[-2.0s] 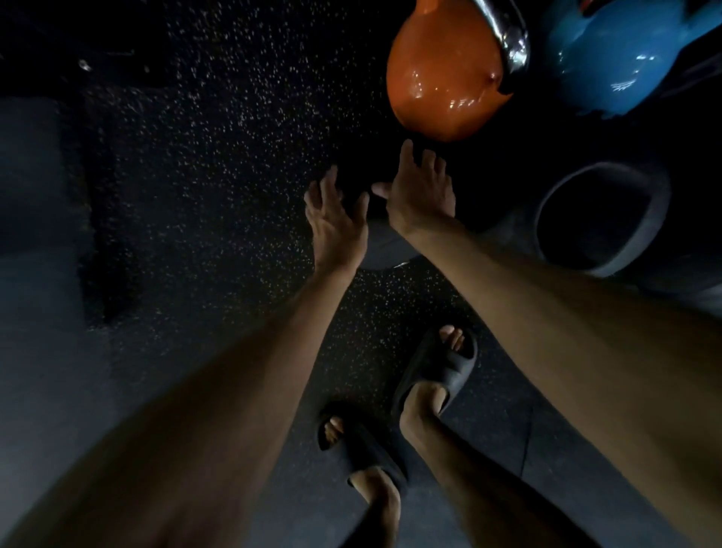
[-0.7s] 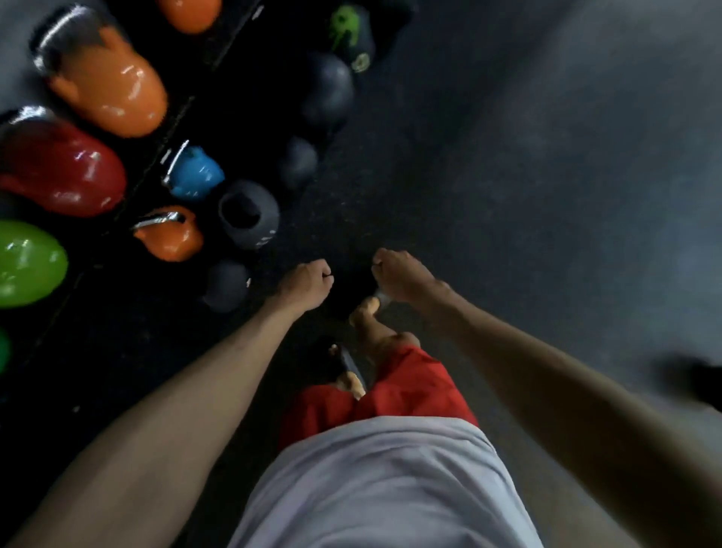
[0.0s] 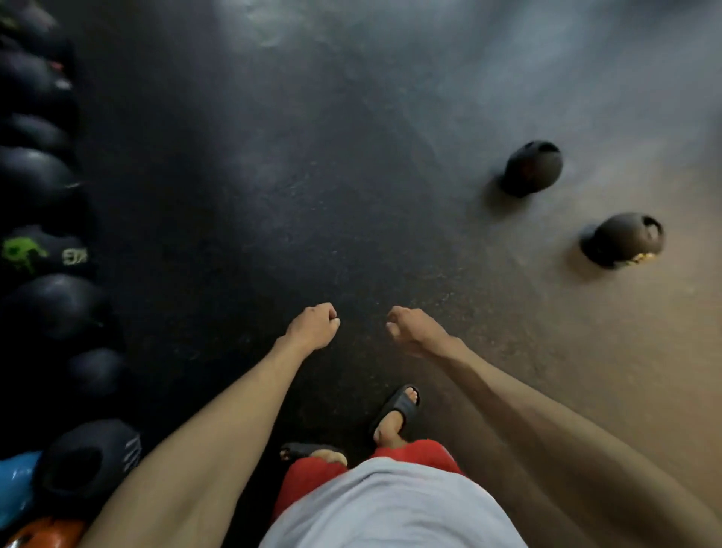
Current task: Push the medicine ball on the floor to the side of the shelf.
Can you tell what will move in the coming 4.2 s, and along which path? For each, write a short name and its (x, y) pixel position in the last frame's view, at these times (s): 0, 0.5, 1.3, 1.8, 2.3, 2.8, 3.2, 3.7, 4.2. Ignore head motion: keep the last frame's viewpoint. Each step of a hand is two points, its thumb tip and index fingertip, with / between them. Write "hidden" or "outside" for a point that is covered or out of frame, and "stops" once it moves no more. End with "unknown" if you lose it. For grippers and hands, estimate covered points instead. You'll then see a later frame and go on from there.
left hand: (345, 316)/(344, 314) (476, 253)/(472, 251) (531, 108)/(526, 113) (576, 51)/(569, 57) (596, 19)/(591, 25) (640, 23)/(635, 31) (661, 46)/(656, 55) (654, 79)/(651, 85) (586, 133)/(577, 145)
right hand: (397, 320)/(400, 322) (507, 265)/(504, 269) (557, 119)/(553, 128) (591, 69)/(587, 79) (617, 36)/(612, 46) (643, 38)/(636, 48) (651, 53)/(643, 63) (633, 67)/(626, 71) (577, 128)/(561, 135)

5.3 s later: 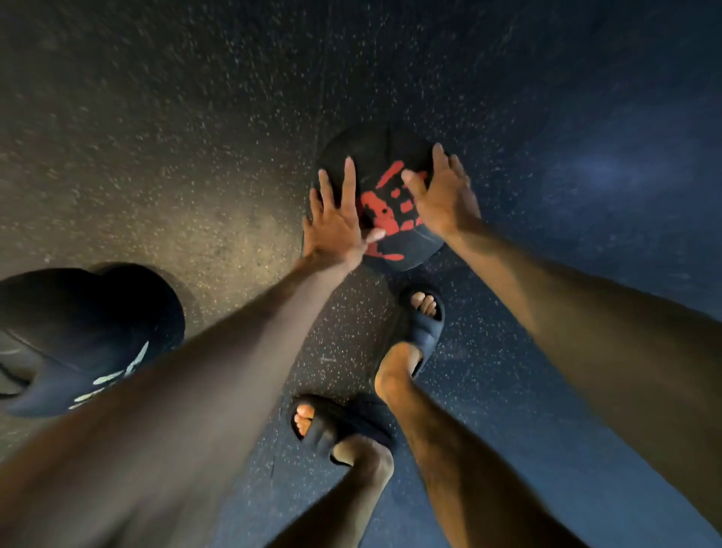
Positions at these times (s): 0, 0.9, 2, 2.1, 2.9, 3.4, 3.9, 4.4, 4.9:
6KG medicine ball with red handprint: (386, 197) (360, 93) outside outside outside outside outside outside outside
left hand: (385, 231)/(345, 162) (351, 65)/(297, 12) outside outside outside outside outside outside outside
right hand: (406, 174)/(441, 147) (365, 25)/outside outside outside outside outside outside outside outside

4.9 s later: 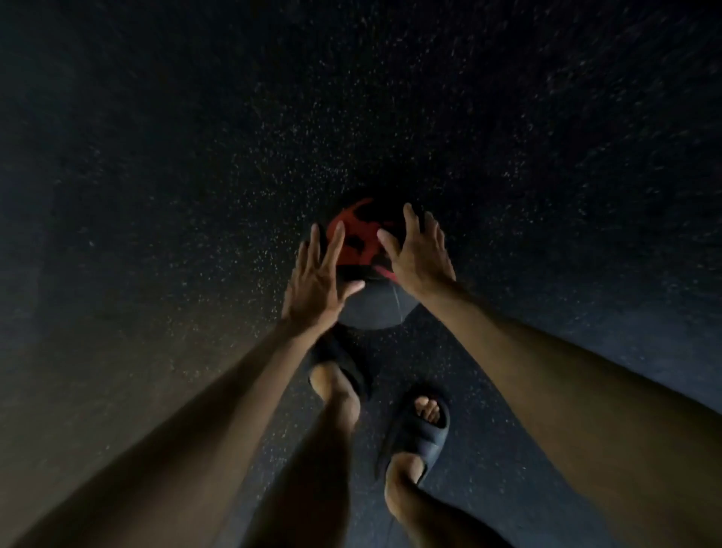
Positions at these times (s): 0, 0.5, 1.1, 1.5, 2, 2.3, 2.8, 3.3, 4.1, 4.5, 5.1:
6KG medicine ball with red handprint: (372, 258) (359, 175) (338, 94) (320, 34) outside outside outside outside outside stops
left hand: (365, 275)/(335, 220) (348, 140)/(326, 117) (296, 36)/(281, 42) (314, 2)/outside outside outside outside outside outside outside unknown
right hand: (381, 236)/(411, 205) (360, 149)/(398, 119) (313, 85)/(339, 26) outside outside outside outside outside outside outside unknown

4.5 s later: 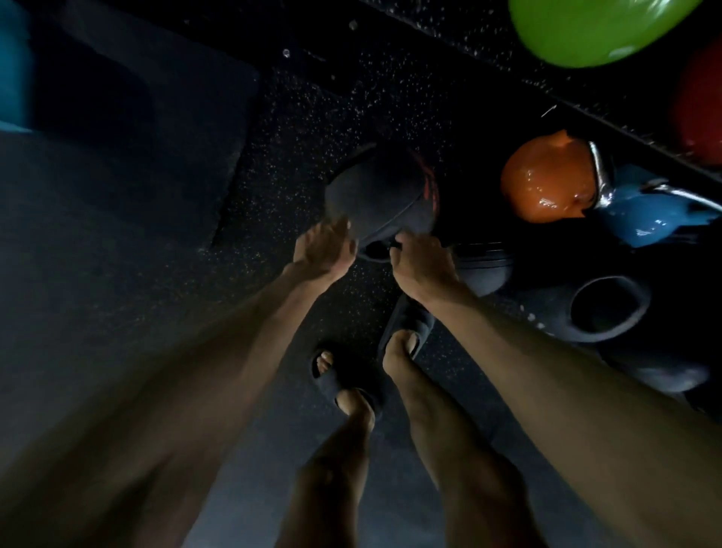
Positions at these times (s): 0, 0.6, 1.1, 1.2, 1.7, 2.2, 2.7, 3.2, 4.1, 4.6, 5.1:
left hand: (354, 232)/(344, 222) outside outside outside outside outside outside outside outside outside outside
right hand: (396, 245)/(402, 237) outside outside outside outside outside outside outside outside outside outside

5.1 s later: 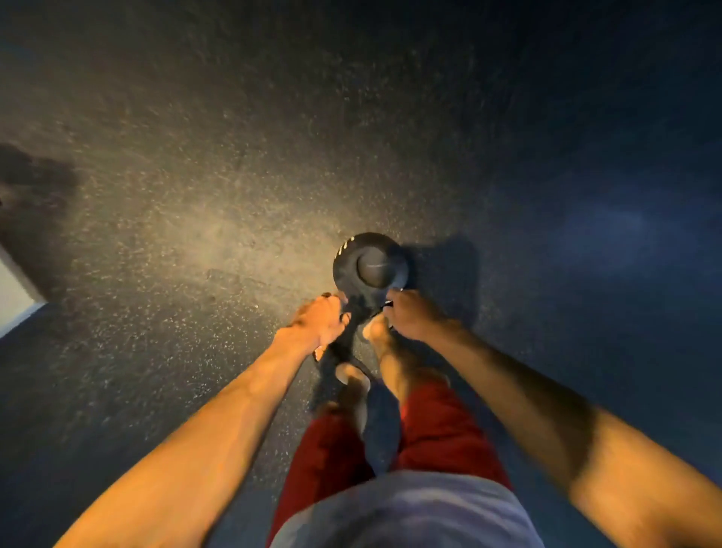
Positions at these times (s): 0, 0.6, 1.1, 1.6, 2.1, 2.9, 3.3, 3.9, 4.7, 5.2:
medicine ball with pale yellow handprint: (370, 269) (370, 269) (372, 264) (382, 237) (394, 210) (386, 149) (382, 117) (387, 72) (395, 11) outside
left hand: (347, 310)/(344, 299) (352, 294)/(350, 267) (363, 282)/(350, 255) (387, 249)/(367, 224) (391, 207)/(380, 184) (389, 137)/(373, 115) (377, 92)/(367, 81) (393, 54)/(379, 30) outside outside
right hand: (384, 307)/(390, 306) (370, 303)/(382, 275) (367, 295)/(383, 272) (399, 225)/(405, 220) (399, 231)/(420, 211) (395, 125)/(405, 116) (383, 127)/(389, 106) (400, 40)/(406, 33) outside outside

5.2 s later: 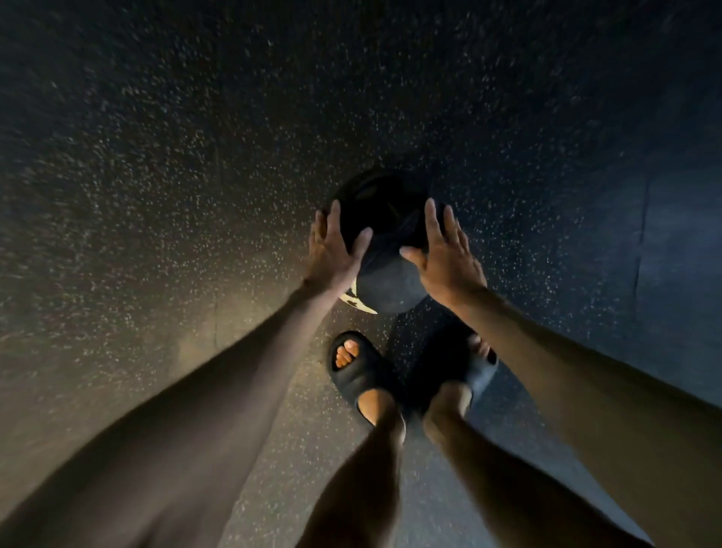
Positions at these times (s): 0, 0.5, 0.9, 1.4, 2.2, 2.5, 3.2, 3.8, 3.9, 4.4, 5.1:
medicine ball with pale yellow handprint: (384, 241) (386, 137) (385, 65) outside outside outside outside outside outside outside outside
left hand: (375, 235)/(337, 205) (366, 109)/(331, 103) (392, 74)/(341, 41) outside outside outside outside outside outside outside outside
right hand: (405, 238)/(436, 198) (392, 142)/(436, 105) (401, 9)/(436, 33) outside outside outside outside outside outside outside outside

